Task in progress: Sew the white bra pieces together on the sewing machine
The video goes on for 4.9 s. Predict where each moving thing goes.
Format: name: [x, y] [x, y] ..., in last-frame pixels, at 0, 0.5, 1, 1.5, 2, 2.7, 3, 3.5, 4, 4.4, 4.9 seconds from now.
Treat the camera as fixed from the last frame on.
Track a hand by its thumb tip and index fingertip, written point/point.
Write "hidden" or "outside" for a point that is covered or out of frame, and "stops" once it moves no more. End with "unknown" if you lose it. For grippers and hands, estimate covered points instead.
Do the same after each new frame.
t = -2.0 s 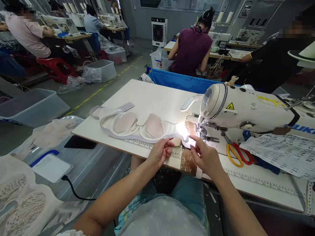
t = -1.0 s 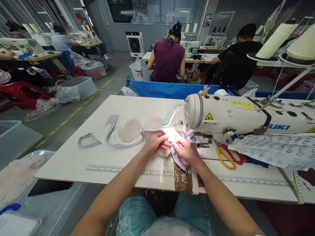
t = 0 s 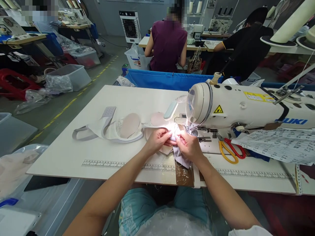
red and yellow handled scissors: [228, 147] [228, 147] [228, 147] [228, 147] [228, 147] [228, 147] [228, 147] [226, 146] [233, 163] [195, 150] [192, 148]
right hand: [177, 137]/[179, 142] [177, 138]/[177, 139] [178, 136]/[179, 138] [177, 137]/[176, 139] [178, 138]/[178, 138] [184, 141]/[183, 137] [214, 148]/[209, 144] [228, 151]/[229, 145] [229, 165]/[232, 159] [195, 154]/[199, 147] [193, 152]/[195, 145]

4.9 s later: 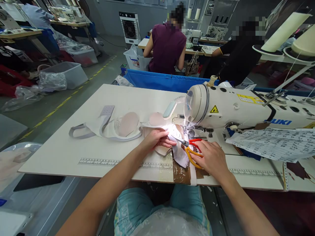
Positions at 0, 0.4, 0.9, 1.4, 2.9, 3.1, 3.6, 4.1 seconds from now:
red and yellow handled scissors: [189, 147] [193, 149] [228, 152] [226, 150] [229, 153] stops
left hand: [170, 132]/[169, 136] [171, 131]/[169, 137] [173, 135]/[171, 137] [172, 132]/[171, 136] [176, 136]/[170, 140] stops
right hand: [190, 150]/[192, 144] [193, 152]/[195, 148] [228, 154]/[235, 157] [228, 153]/[232, 152] [176, 136]/[176, 140] stops

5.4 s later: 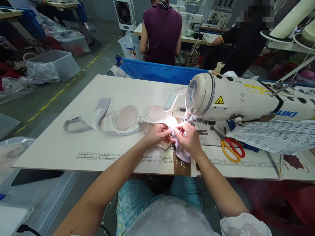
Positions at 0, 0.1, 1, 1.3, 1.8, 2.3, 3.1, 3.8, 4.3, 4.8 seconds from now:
red and yellow handled scissors: [229, 146] [229, 146] [229, 146] [229, 146] [229, 146] [229, 146] [234, 159] [193, 142] stops
left hand: [177, 130]/[173, 135] [177, 130]/[173, 135] [175, 129]/[170, 133] [174, 129]/[171, 132] [174, 127]/[168, 130] stops
right hand: [177, 129]/[178, 133] [177, 129]/[177, 132] [183, 133]/[177, 132] [192, 136]/[187, 135] [214, 142]/[210, 139] [227, 147]/[222, 144] [233, 163]/[236, 156] [191, 143]/[196, 139] [191, 142]/[198, 140] [192, 141]/[200, 139]

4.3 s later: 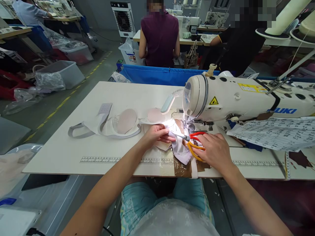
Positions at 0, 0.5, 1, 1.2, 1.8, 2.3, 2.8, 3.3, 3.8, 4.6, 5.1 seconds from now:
red and yellow handled scissors: [192, 142] [192, 140] [191, 139] [191, 139] [190, 139] [189, 139] [190, 140] [188, 139] [197, 141] [237, 146] [237, 146]
right hand: [191, 143]/[197, 141] [192, 142]/[199, 140] [192, 142]/[198, 139] [193, 141]/[198, 139] [191, 141]/[196, 137] [192, 139]/[197, 139] [190, 141]/[195, 138] [189, 140]/[194, 137] [194, 143]/[200, 144] [216, 146]/[213, 146] [205, 142]/[203, 144]

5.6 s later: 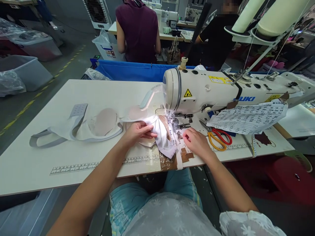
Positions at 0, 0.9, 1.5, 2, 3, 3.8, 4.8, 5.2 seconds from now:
left hand: [154, 126]/[152, 129] [155, 126]/[152, 130] [155, 141]/[155, 139] [165, 150]/[165, 151] [176, 159]/[174, 164] [146, 139]/[145, 138] [152, 115]/[151, 124] [152, 116]/[154, 126]
right hand: [187, 136]/[186, 139] [187, 138]/[186, 143] [185, 139]/[184, 137] [187, 138]/[185, 140] [178, 159]/[173, 158] [245, 140]/[243, 141] [156, 124]/[154, 124] [156, 125]/[155, 127]

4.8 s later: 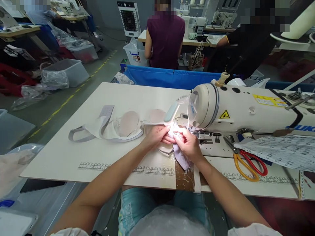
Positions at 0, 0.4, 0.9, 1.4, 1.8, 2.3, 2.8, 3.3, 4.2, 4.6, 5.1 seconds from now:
left hand: [173, 126]/[171, 136] [173, 127]/[174, 138] [174, 129]/[176, 138] [174, 130]/[173, 140] [174, 132]/[171, 141] [175, 131]/[175, 140] [175, 131]/[176, 139] [175, 136]/[169, 138] stops
right hand: [176, 136]/[174, 135] [176, 137]/[174, 138] [179, 136]/[179, 141] [179, 138]/[178, 141] [177, 141]/[177, 144] [179, 139]/[178, 139] [180, 137]/[180, 139] [181, 140]/[178, 142] stops

